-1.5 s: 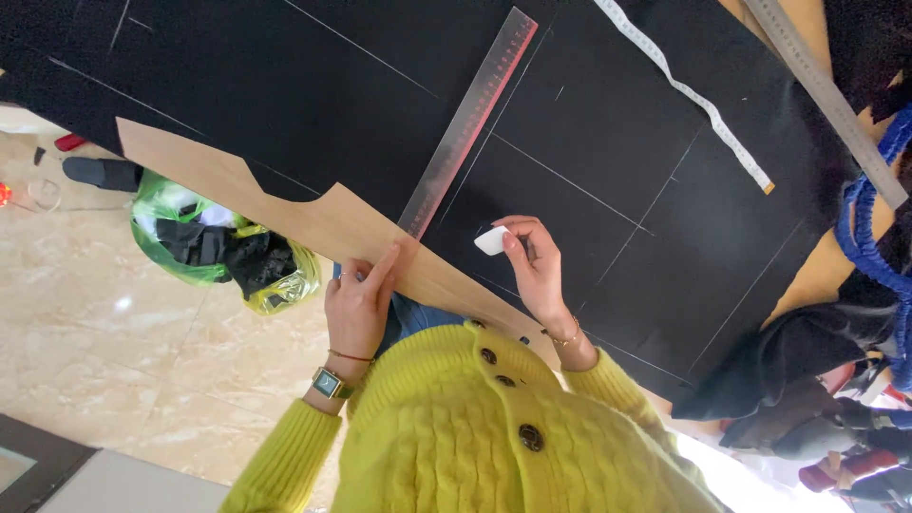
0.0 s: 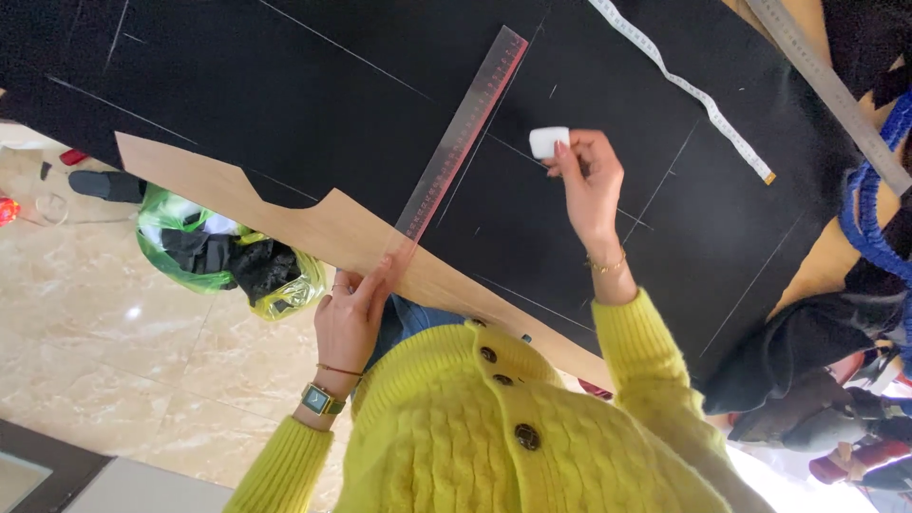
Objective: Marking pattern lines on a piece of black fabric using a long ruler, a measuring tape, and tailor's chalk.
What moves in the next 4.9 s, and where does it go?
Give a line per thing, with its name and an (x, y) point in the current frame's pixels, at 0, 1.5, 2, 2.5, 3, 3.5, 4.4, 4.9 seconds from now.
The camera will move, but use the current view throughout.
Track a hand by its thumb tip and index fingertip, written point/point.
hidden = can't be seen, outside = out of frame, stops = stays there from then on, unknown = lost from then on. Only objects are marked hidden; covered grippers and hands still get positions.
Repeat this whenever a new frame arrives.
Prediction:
clear ruler with red edge: (450, 154) (451, 155) (448, 157) (449, 161) (448, 160) (446, 161) outside (341, 24)
white tailor's chalk: (549, 143) (553, 62) (452, 198) (442, 209) hidden hidden (464, 136) (688, 49)
white measuring tape: (673, 78) (673, 78) (673, 78) (673, 78) (673, 78) (673, 78) (673, 78) (635, 6)
left hand: (385, 286)/(389, 263) (386, 286)/(385, 256) (386, 286)/(391, 262) (387, 286)/(390, 262) (387, 285)/(391, 261) (385, 284)/(391, 260) (320, 63)/(334, 59) (319, 54)/(317, 15)
right hand: (560, 143)/(560, 142) (582, 65)/(564, 72) (463, 198)/(448, 184) (455, 210)/(438, 202) (450, 213)/(431, 207) (468, 220)/(453, 215) (482, 133)/(484, 133) (720, 51)/(712, 44)

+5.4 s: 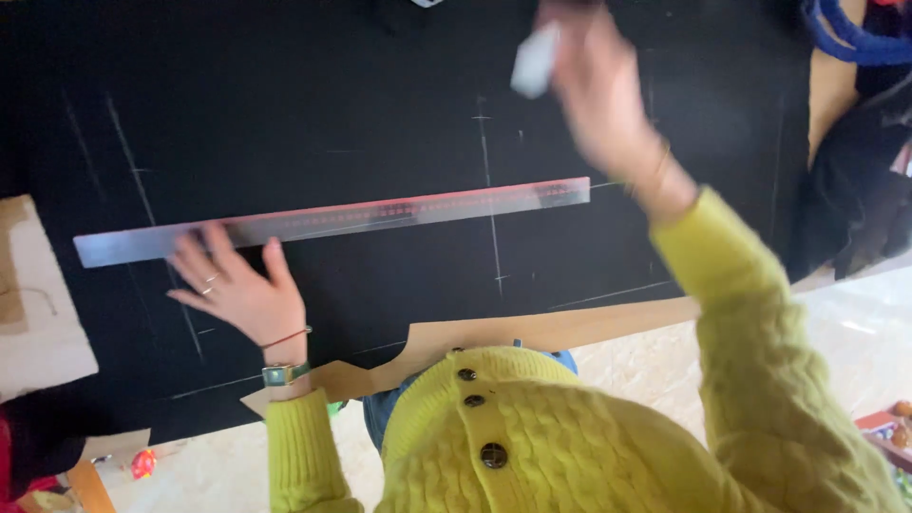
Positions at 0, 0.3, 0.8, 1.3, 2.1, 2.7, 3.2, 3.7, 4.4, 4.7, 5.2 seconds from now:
clear ruler with red edge: (336, 219) (334, 217) (323, 166) (318, 162) (318, 162) (299, 160) (317, 184) (316, 343) (330, 329) (326, 326) (294, 335)
white tailor's chalk: (529, 163) (484, 247) (466, 185) (470, 177) (134, 150) (442, 121) (536, 138) (517, 302) (549, 256) (549, 252) (352, 287)
left hand: (272, 241)/(214, 226) (220, 232)/(136, 232) (210, 182)/(125, 187) (212, 172)/(123, 187) (263, 165)/(180, 184) (288, 156)/(171, 173) (281, 181)/(217, 172) (313, 338)/(234, 346) (322, 324)/(216, 349) (319, 321)/(210, 350) (323, 324)/(224, 347)

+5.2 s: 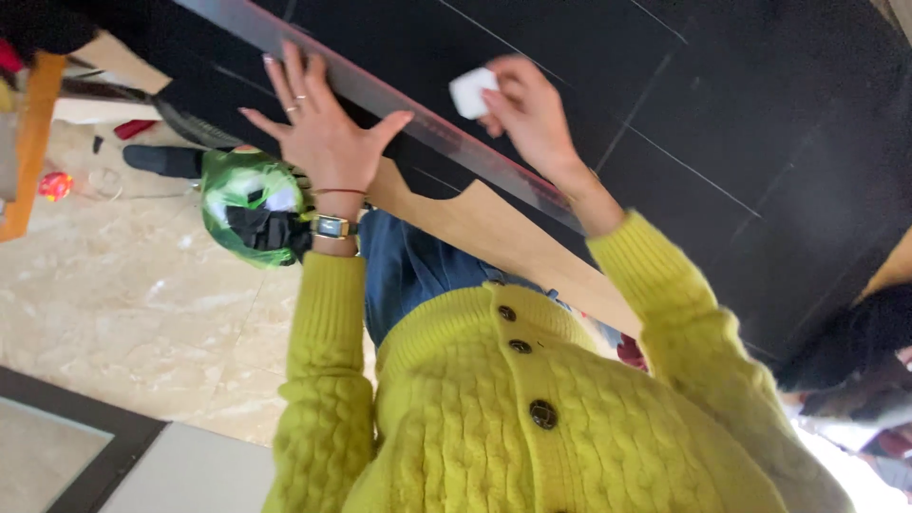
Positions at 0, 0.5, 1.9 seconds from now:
clear ruler with red edge: (382, 100) (372, 99) (566, 146)
white tailor's chalk: (473, 93) (312, 29) (671, 241)
left hand: (415, 111)/(315, 55) (433, 128)/(335, 74) (572, 159)/(561, 128)
right hand: (483, 94)/(488, 79) (321, 31)/(320, 11) (681, 241)/(686, 240)

